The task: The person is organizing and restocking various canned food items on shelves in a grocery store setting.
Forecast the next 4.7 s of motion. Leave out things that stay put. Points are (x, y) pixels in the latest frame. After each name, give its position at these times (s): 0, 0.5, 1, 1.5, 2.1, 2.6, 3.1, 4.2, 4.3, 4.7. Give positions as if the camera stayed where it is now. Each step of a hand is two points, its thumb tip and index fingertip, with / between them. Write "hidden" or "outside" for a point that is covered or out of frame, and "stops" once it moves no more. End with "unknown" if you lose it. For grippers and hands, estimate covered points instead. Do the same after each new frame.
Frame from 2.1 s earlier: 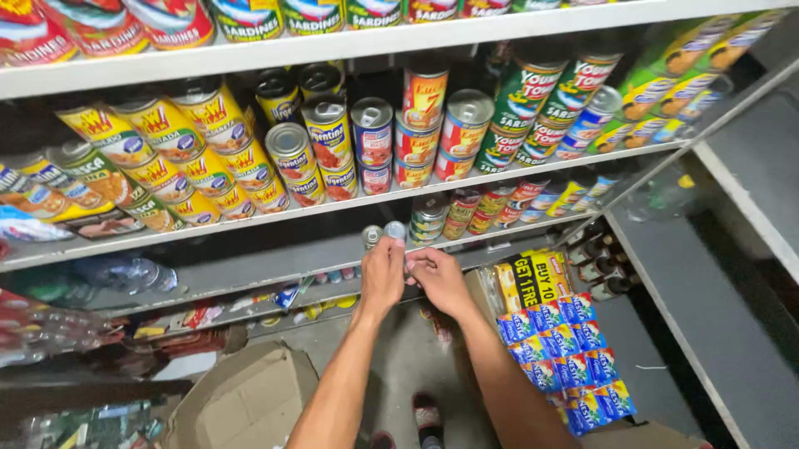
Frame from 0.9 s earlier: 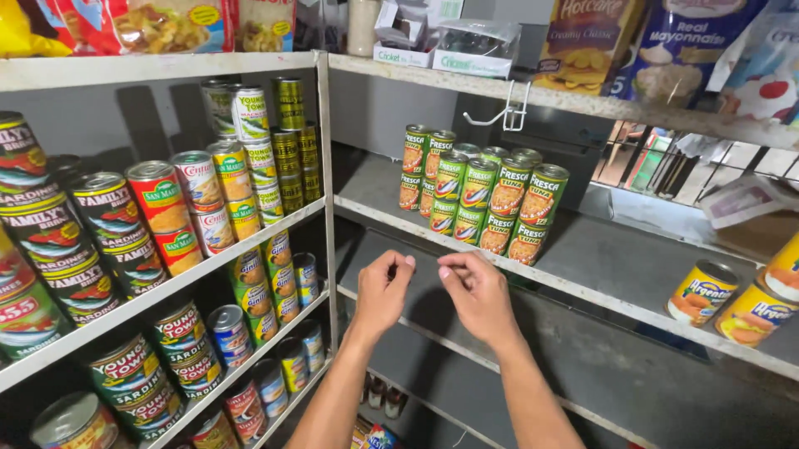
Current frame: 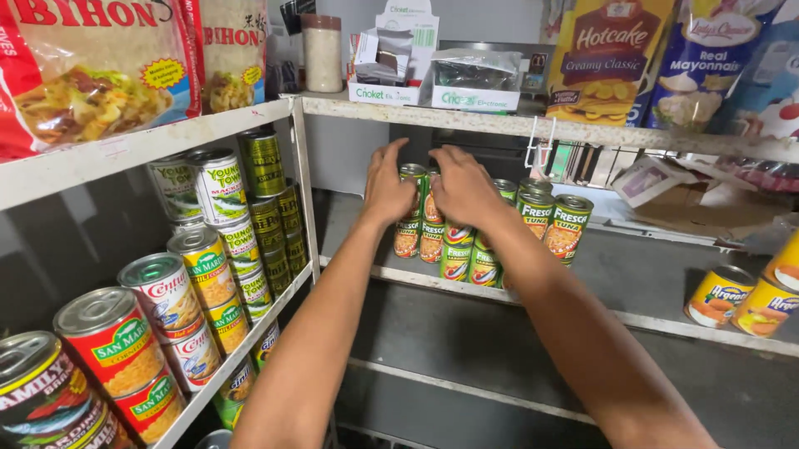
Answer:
green Fresca tuna can: (412, 187) (410, 184) (384, 175) (369, 200) (377, 278) outside hidden outside outside outside
green Fresca tuna can: (433, 196) (435, 192) (417, 179) (413, 204) (411, 263) (307, 414) outside outside outside outside
left hand: (408, 179)/(403, 137) (424, 194)/(392, 156) (398, 183)/(373, 144) (399, 206)/(357, 155) (449, 295)/(370, 226) outside unknown
right hand: (435, 179)/(434, 152) (429, 187)/(435, 154) (406, 184)/(408, 137) (421, 185)/(435, 143) (474, 235)/(433, 202) (366, 378)/(267, 438) unknown

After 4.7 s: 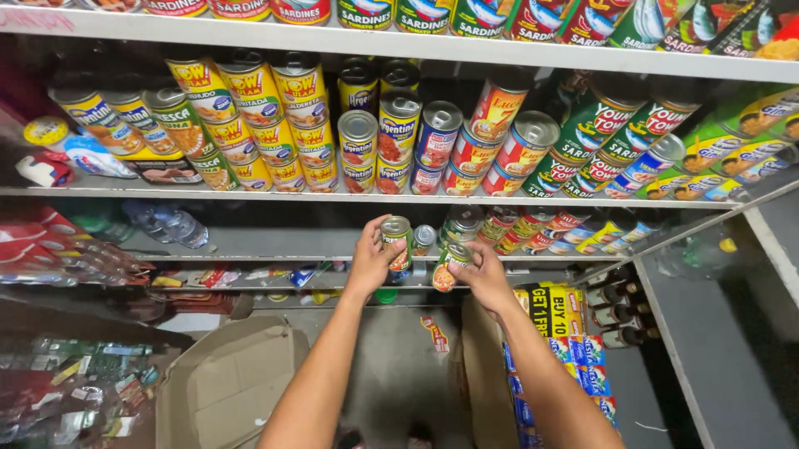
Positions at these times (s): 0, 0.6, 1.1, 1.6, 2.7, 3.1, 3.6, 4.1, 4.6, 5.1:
green Fresca tuna can: (396, 242) (406, 236) (409, 234) (411, 236) (411, 240) (410, 246) (408, 237) (408, 228) stops
green Fresca tuna can: (451, 266) (454, 252) (435, 237) (435, 236) (434, 240) (433, 243) (431, 233) (430, 225) stops
green Fresca tuna can: (423, 238) (423, 238) (423, 238) (423, 238) (425, 258) (425, 259) (424, 249) (423, 242) stops
left hand: (404, 242)/(392, 217) (410, 236)/(399, 215) (413, 237)/(403, 212) (413, 249)/(403, 232) (412, 263)/(398, 237) (408, 263)/(397, 241) (408, 254)/(396, 238) (409, 243)/(394, 221) (405, 239)/(390, 218) (413, 241)/(392, 216)
right hand: (453, 264)/(462, 245) (444, 262)/(453, 236) (428, 244)/(441, 217) (430, 239)/(442, 212) (430, 266)/(443, 249) (421, 267)/(438, 250) (421, 255)/(439, 240) (415, 248)/(435, 232) stops

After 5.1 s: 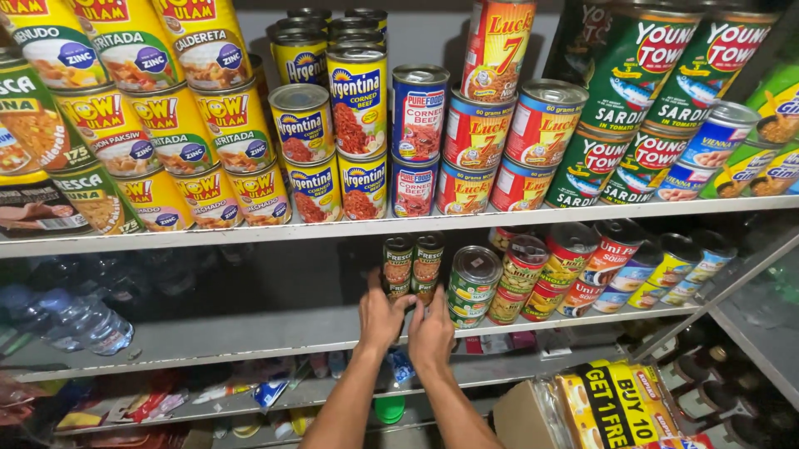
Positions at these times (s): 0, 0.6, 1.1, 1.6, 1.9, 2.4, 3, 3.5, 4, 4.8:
left hand: (413, 296)/(382, 266) (419, 299)/(400, 268) (422, 298)/(395, 274) (408, 311)/(376, 272) (434, 303)/(427, 299) (778, 154)/(741, 196) unknown
right hand: (421, 301)/(441, 284) (409, 319)/(434, 288) (413, 324)/(437, 293) (429, 333)/(438, 300) (468, 315)/(467, 292) outside unknown

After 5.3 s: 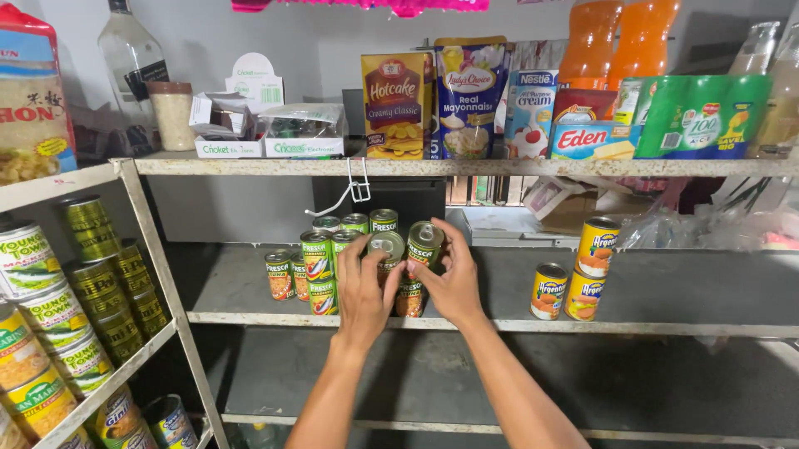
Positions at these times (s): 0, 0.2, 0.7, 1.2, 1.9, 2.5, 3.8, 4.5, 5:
green Fresca tuna can: (386, 253) (389, 264) (391, 342) outside hidden hidden outside outside outside
green Fresca tuna can: (423, 247) (436, 259) (432, 307) (336, 443) outside hidden outside outside outside
left hand: (400, 265)/(382, 247) (411, 271)/(376, 247) (421, 332)/(383, 291) outside/(233, 447) unknown
right hand: (410, 263)/(432, 223) (420, 274)/(445, 228) (426, 323)/(427, 276) (342, 403)/(309, 442) outside unknown

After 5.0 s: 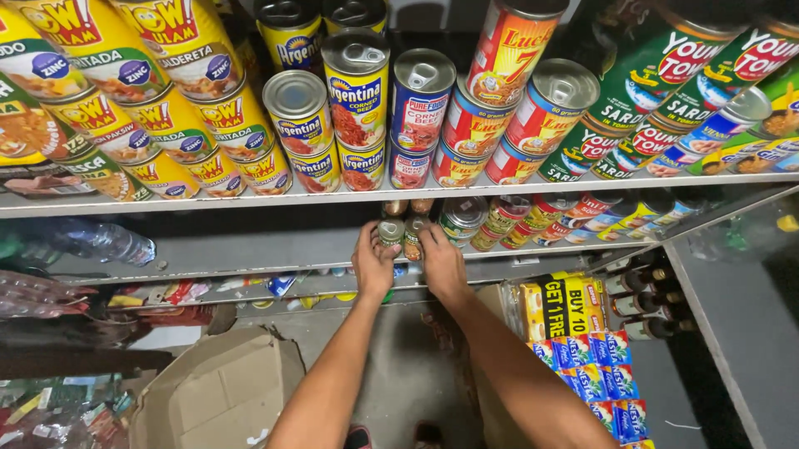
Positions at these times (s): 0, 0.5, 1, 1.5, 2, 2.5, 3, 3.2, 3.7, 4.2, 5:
left hand: (398, 248)/(380, 223) (404, 253)/(382, 226) (399, 257)/(378, 227) (438, 273)/(434, 285) outside/(783, 373) outside unknown
right hand: (421, 243)/(419, 233) (430, 244)/(425, 239) (435, 250)/(425, 239) (484, 315)/(496, 289) outside unknown

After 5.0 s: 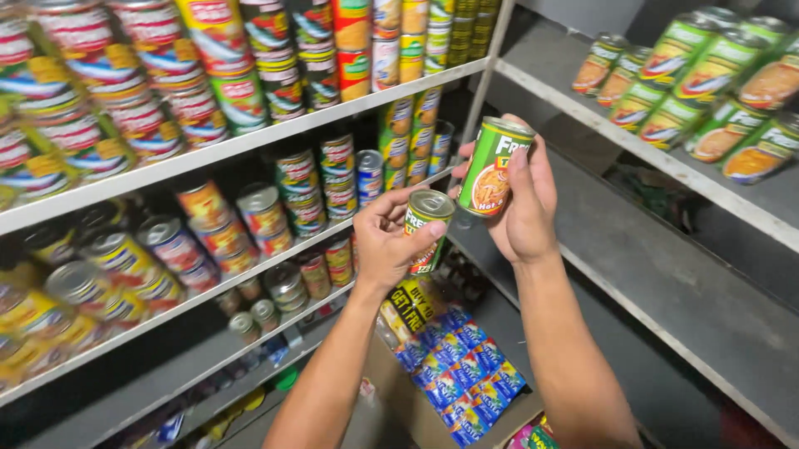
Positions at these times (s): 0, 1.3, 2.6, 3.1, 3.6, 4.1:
green Fresca tuna can: (426, 231) (189, 397) (208, 377) (198, 383) (213, 368) (209, 353)
green Fresca tuna can: (494, 167) (134, 339) (172, 339) (178, 352) (197, 352) (229, 327)
left hand: (439, 225)/(425, 189) (103, 423)/(120, 365) (200, 381)/(164, 339) (196, 397)/(155, 355) (216, 382)/(186, 357) (218, 363)/(197, 350)
right hand: (521, 150)/(504, 121) (86, 410)/(89, 331) (165, 375)/(145, 325) (149, 388)/(152, 341) (179, 390)/(177, 340) (214, 355)/(220, 317)

